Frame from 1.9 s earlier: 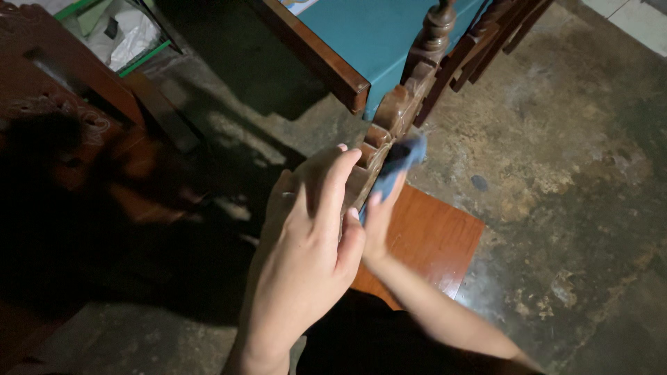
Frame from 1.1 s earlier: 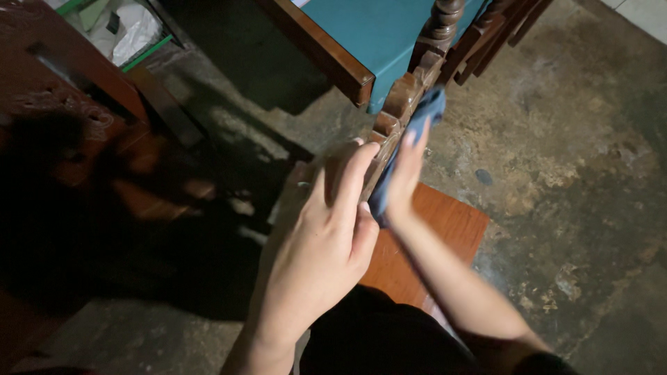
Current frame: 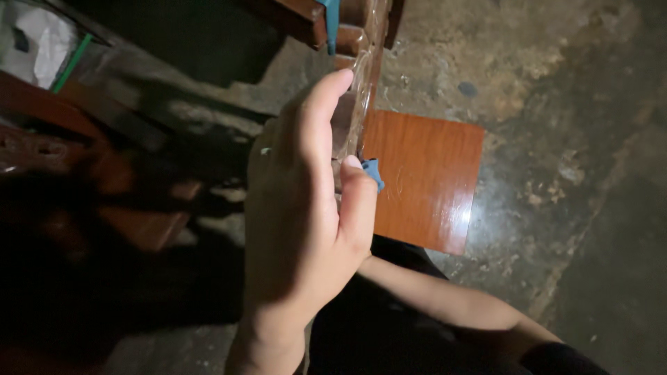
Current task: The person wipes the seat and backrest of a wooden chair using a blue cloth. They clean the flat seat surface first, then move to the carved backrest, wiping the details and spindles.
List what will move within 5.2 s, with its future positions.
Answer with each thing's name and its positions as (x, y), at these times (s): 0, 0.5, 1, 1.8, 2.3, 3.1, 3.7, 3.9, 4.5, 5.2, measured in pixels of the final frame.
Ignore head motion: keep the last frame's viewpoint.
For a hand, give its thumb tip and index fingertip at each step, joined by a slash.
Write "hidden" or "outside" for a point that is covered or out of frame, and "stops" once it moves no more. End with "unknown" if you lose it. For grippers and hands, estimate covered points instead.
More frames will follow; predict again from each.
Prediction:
blue cloth: (372, 173) (402, 183) (385, 179) (390, 60) (355, 67) (358, 67) outside outside outside outside
wooden chair with carved backrest: (377, 156) (383, 149) (389, 131) (369, 144) stops
left hand: (347, 162)/(336, 75) (388, 214)/(414, 150) (376, 211)/(402, 159) (406, 151)/(401, 102) (362, 113)/(345, 97) (352, 120)/(334, 89) (340, 26)/outside outside outside outside
right hand: (317, 235)/(304, 228) (379, 192)/(385, 172) (364, 192)/(358, 169) (380, 97)/(379, 64) (355, 98)/(346, 74) (345, 89)/(333, 70) outside outside outside outside

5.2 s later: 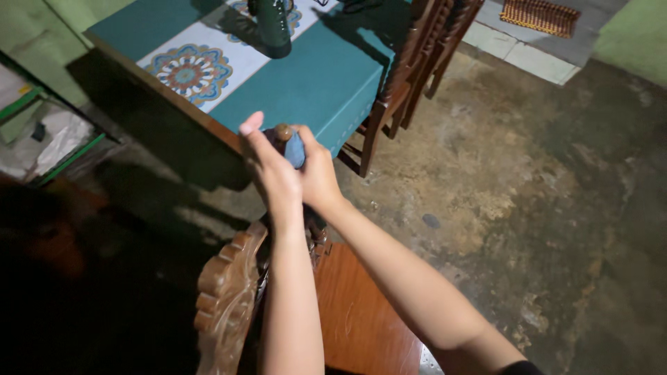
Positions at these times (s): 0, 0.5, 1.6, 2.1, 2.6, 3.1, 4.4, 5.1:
blue cloth: (295, 150) (301, 151) (281, 146) (331, 191) (319, 175) (317, 173) (313, 207) (346, 277)
left hand: (244, 128)/(260, 115) (249, 128)/(268, 119) (228, 141)/(245, 110) (264, 137)/(273, 113) (247, 132)/(256, 107) (246, 129)/(254, 106) (308, 250)/(289, 219) (335, 258)/(327, 242)
right hand: (274, 159)/(285, 132) (281, 163)/(288, 133) (263, 152)/(273, 137) (304, 200)/(322, 178) (317, 181)/(297, 178) (314, 180)/(300, 173) (322, 200)/(313, 206) (362, 254)/(360, 220)

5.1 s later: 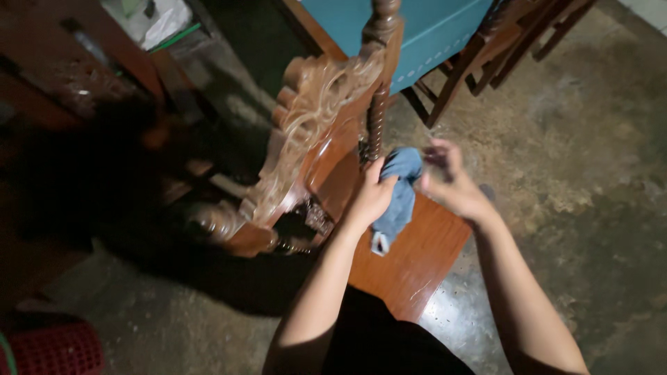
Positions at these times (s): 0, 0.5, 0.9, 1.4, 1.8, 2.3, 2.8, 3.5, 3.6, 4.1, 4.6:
blue cloth: (397, 196) (351, 138) (362, 126) (371, 127) (330, 210) (300, 234) (292, 263) (280, 309) (281, 309) (314, 313) (462, 320)
wooden chair with carved backrest: (344, 193) (344, 193) (349, 201) (340, 215) (343, 221) (338, 223) (347, 223) (318, 233) (321, 232) (330, 235) (386, 249)
left hand: (394, 174)/(392, 159) (337, 169)/(337, 129) (302, 187)/(311, 156) (294, 189)/(303, 167) (292, 177)/(306, 159) (269, 176)/(281, 176) (277, 260)/(289, 265) (287, 151)/(289, 170) (277, 145)/(290, 165) (271, 139)/(298, 172) (388, 202)/(370, 206)
right hand: (424, 177)/(434, 147) (330, 164)/(351, 129) (342, 127)/(357, 105) (369, 120)/(376, 103) (289, 231)/(313, 207) (272, 233)/(293, 214) (275, 273)/(286, 250) (262, 330)/(278, 287) (245, 328)/(273, 280) (270, 328)/(287, 302) (400, 343)/(418, 327)

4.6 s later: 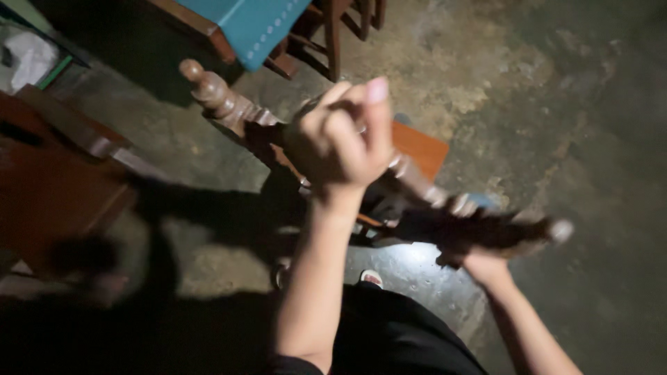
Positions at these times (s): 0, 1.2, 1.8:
blue cloth: (479, 202) (584, 113) (551, 58)
wooden chair with carved backrest: (384, 187) (427, 136) (409, 144)
left hand: (377, 84)/(360, 111) (362, 69)/(356, 118) (447, 153)/(423, 192)
right hand: (441, 254)/(448, 232) (554, 97)/(549, 87) (564, 54)/(548, 65)

